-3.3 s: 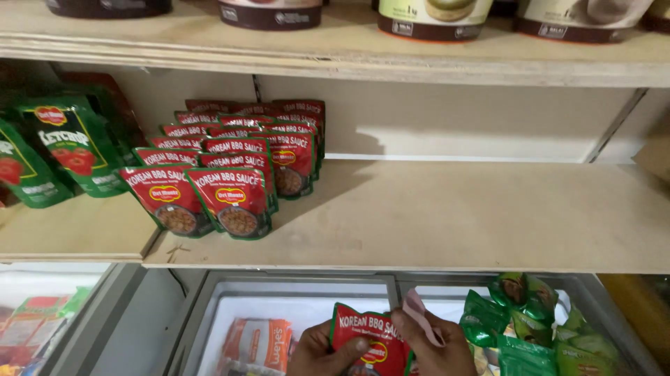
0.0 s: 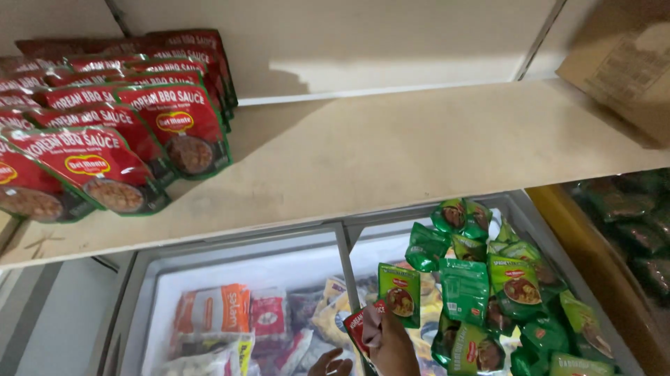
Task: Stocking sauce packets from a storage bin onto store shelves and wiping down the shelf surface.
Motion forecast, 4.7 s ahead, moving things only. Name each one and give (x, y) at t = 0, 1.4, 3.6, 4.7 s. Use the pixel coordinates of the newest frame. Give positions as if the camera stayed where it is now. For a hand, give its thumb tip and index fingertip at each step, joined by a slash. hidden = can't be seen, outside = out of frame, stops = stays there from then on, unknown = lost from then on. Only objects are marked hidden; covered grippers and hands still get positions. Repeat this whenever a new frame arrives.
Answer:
red Korean BBQ sauce pouch: (362, 334) (343, 327) (344, 326) (274, 343)
pink wiping cloth: (373, 324) (378, 320) (339, 308) (318, 281)
left hand: (348, 360)/(338, 349) (305, 320)/(317, 332) unknown
right hand: (369, 331)/(377, 307) (365, 346)/(359, 332) (348, 314)/(339, 288) (326, 294)/(312, 278)

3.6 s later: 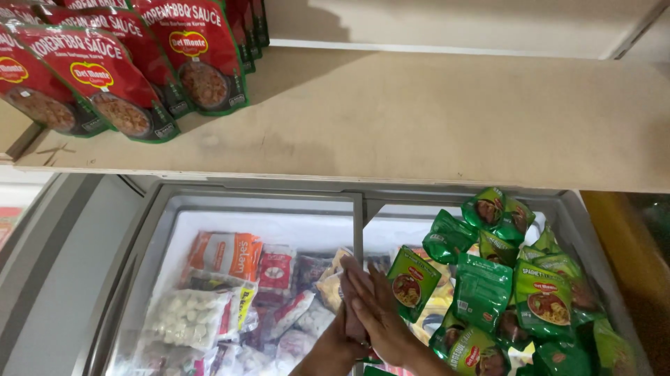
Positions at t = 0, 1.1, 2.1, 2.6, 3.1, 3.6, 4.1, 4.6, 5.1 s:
red Korean BBQ sauce pouch: (351, 313) (264, 319) (202, 115) (177, 108) stops
pink wiping cloth: (353, 292) (330, 264) (306, 105) (315, 79) (306, 135) (356, 185) (402, 344) (390, 366) (392, 341)
green Del Monte sauce pouch: (411, 282) (411, 282) (411, 282) (411, 282) (411, 282) (411, 282) (411, 282) (399, 322) (434, 342)
right hand: (360, 301)/(358, 272) (335, 279)/(324, 259) (300, 101)/(295, 83) (325, 58)/(328, 78) (288, 155)/(296, 131) (349, 175)/(365, 163) (406, 326)/(416, 315) (418, 336)/(414, 316) (388, 322)/(380, 305)

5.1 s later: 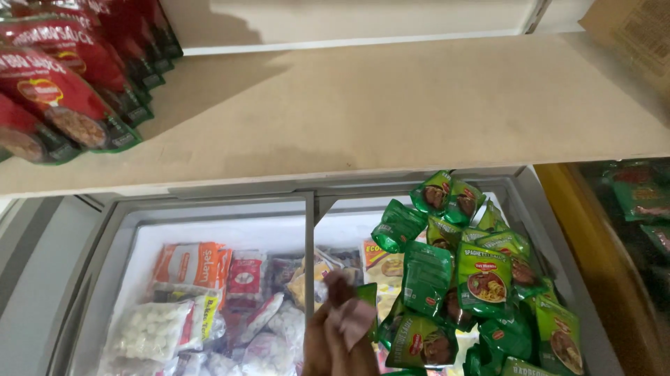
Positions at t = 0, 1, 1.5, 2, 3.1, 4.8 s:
pink wiping cloth: (354, 319) (409, 268) (359, 283) (389, 271) (344, 168) hidden
green Del Monte sauce pouch: (361, 308) (365, 294) (344, 312) (337, 317) (208, 222) (258, 75)
left hand: (339, 309)/(341, 292) (350, 325)/(335, 285) (336, 306)/(345, 289) (316, 301)/(330, 283) (304, 247)/(313, 202) unknown
right hand: (347, 300)/(343, 286) (387, 271)/(367, 263) (370, 284)/(371, 288) (397, 273)/(398, 248) (303, 181)/(309, 188) (305, 85)/(308, 75)

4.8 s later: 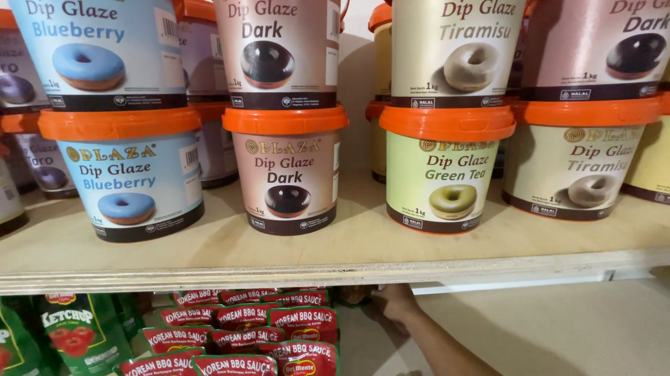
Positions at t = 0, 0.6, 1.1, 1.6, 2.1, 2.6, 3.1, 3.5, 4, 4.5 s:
pink wiping cloth: hidden hidden (535, 320) (546, 333) outside outside outside outside outside outside
right hand: (376, 292)/(378, 283) (371, 304)/(379, 277) (545, 329)/(524, 310) (529, 375)/(523, 368) outside outside outside outside outside outside

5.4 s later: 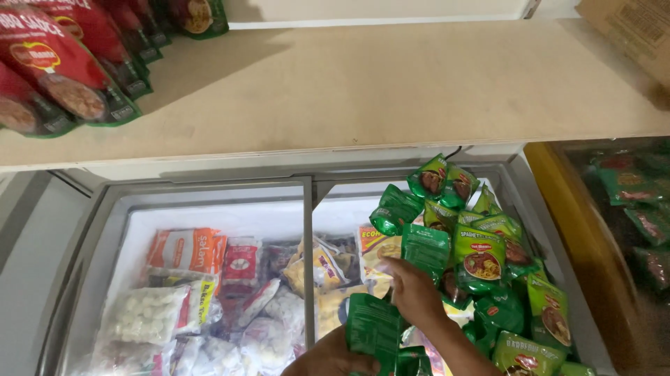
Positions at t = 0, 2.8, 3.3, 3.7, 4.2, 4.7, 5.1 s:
pink wiping cloth: (381, 267) hidden hidden (291, 86) (368, 287) (376, 285) (382, 282)
green Del Monte sauce pouch: (373, 332) (193, 21) (204, 19) (193, 19) stops
green Del Monte sauce pouch: hidden hidden hidden hidden hidden (345, 361) (348, 311)
right hand: (397, 277)/(382, 256) (238, 69)/(260, 55) (244, 68)/(269, 63) (292, 97)/(293, 70) (365, 294)/(358, 290) (359, 347)/(358, 341) (365, 291)/(366, 291)

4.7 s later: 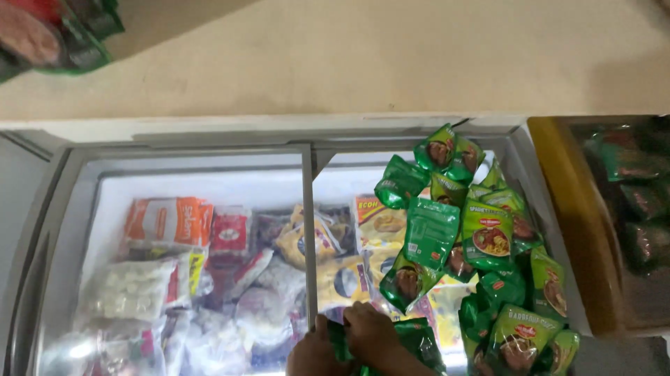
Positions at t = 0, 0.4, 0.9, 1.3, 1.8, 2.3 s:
pink wiping cloth: (372, 271) (381, 270) (359, 278) (340, 286) (353, 322) (354, 223)
green Del Monte sauce pouch: (337, 339) (346, 298) (330, 288) (330, 280) (324, 256) (348, 289)
left hand: (351, 356)/(319, 320) (351, 318)/(334, 299) (310, 269)/(336, 278) (330, 264)/(345, 270) (324, 252)/(339, 250) (355, 301)/(360, 287)
right hand: (350, 326)/(349, 321) (363, 279)/(364, 278) (343, 316)/(331, 288) (353, 314)/(342, 272) (361, 280)/(359, 277) (353, 239)/(339, 214)

